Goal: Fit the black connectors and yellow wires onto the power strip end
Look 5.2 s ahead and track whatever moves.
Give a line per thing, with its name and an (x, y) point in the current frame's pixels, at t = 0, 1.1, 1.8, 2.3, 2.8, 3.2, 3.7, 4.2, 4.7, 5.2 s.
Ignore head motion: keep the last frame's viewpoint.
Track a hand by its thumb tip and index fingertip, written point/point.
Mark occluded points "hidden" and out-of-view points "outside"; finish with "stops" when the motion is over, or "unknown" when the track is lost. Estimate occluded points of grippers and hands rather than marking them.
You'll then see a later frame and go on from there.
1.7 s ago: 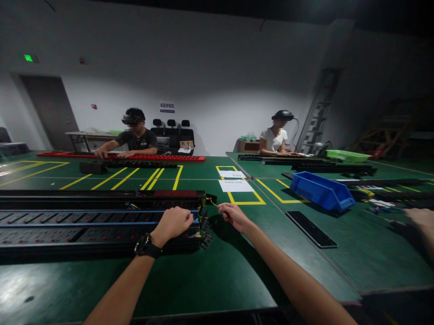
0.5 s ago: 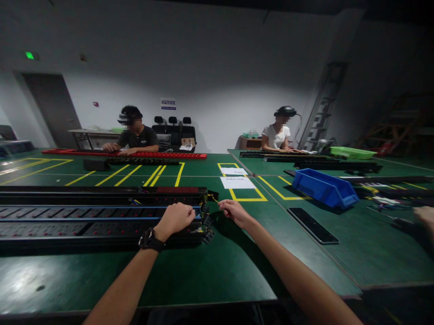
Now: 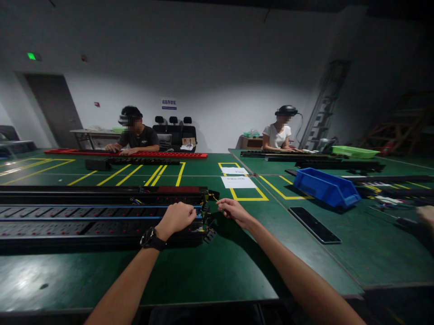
black and silver connector: (210, 235) (210, 221) (234, 213) stops
left hand: (194, 210)/(190, 218) (203, 217)/(198, 224) (206, 225)/(206, 230) (208, 232)/(209, 229) (208, 232)/(207, 229) (209, 230)/(203, 229) stops
right hand: (218, 206)/(216, 205) (212, 230)/(210, 228) (236, 210)/(237, 211) stops

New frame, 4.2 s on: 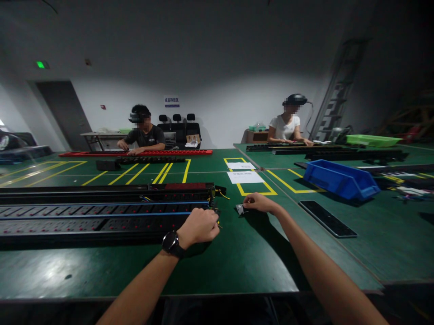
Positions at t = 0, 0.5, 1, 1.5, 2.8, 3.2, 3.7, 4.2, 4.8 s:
black and silver connector: (240, 209) (239, 210) (240, 210) (240, 210) (240, 209) (240, 208) (251, 196) (241, 187) (238, 185)
right hand: (243, 206)/(244, 207) (244, 205)/(244, 207) (244, 206)/(244, 207) (243, 206)/(244, 207) (244, 205)/(244, 206) (244, 204)/(243, 205) (256, 195)/(259, 198) (238, 190)/(239, 188) (241, 186)/(241, 187)

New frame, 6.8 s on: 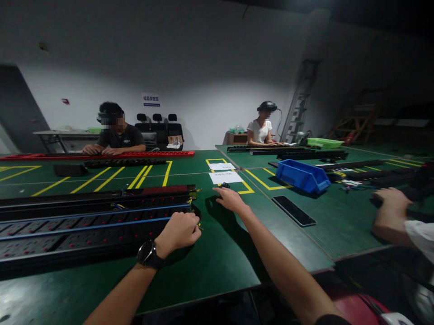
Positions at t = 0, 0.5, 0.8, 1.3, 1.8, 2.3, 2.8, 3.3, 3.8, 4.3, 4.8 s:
black connector block: hidden (200, 204) (205, 206) (219, 197) (223, 191) stops
left hand: (196, 226)/(193, 229) (196, 227)/(193, 229) (196, 227)/(193, 230) (196, 227)/(193, 230) (196, 227)/(193, 230) (196, 227)/(192, 230) (189, 211)/(187, 213) (190, 210)/(191, 211) (189, 209)/(190, 213) (188, 206)/(188, 210) (189, 202)/(191, 203)
right hand: (218, 199)/(214, 190) (201, 201)/(200, 200) (209, 200)/(207, 203) (220, 204)/(224, 195) (222, 196)/(226, 190) (217, 196)/(219, 191) (198, 213)/(194, 211) (197, 211)/(194, 209) (196, 211)/(194, 209) (201, 205)/(197, 204) (192, 208)/(191, 203)

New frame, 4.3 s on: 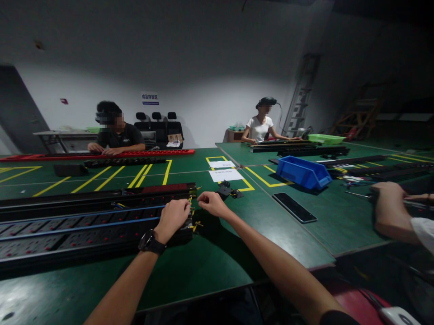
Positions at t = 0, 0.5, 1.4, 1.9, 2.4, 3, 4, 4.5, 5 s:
short yellow wire with terminal: hidden hidden hidden hidden hidden (197, 196) (216, 204) (226, 209) (226, 209)
left hand: (188, 204)/(188, 208) (189, 200)/(191, 202) (191, 203)/(191, 200) (191, 205)/(192, 203) (191, 206)/(192, 205) (180, 202)/(180, 203) (186, 205)/(187, 204) stops
right hand: (201, 203)/(197, 202) (192, 206)/(191, 202) (222, 195)/(220, 195) (229, 189)/(227, 189) (231, 189)/(230, 190) (198, 196)/(195, 195) (223, 204)/(222, 206) (204, 232)/(196, 223) (198, 230)/(194, 229)

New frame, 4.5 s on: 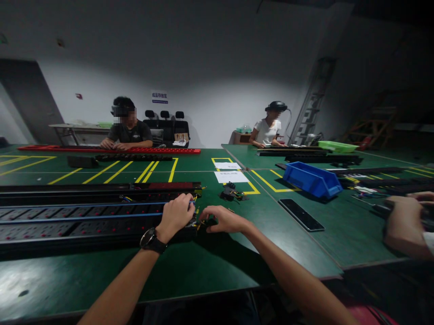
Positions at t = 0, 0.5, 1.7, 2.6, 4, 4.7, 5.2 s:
short yellow wire with terminal: hidden hidden (197, 218) (238, 184) (236, 207) stops
left hand: (191, 203)/(191, 202) (191, 204)/(191, 203) (191, 204)/(191, 204) (195, 207)/(197, 207) (198, 224)/(194, 228) stops
right hand: (208, 231)/(201, 222) (202, 229)/(198, 227) (203, 222)/(192, 224) (237, 186)/(241, 183) (208, 223)/(204, 225) stops

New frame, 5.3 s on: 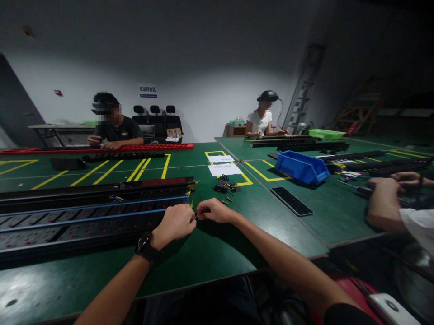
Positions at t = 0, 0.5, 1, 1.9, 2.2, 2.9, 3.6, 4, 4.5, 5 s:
right hand: (203, 217)/(198, 218) (203, 217)/(197, 218) (201, 216)/(197, 217) (200, 216)/(197, 216) (200, 214)/(198, 214) (198, 215)/(199, 215) (200, 208)/(202, 211) (200, 215)/(199, 214) stops

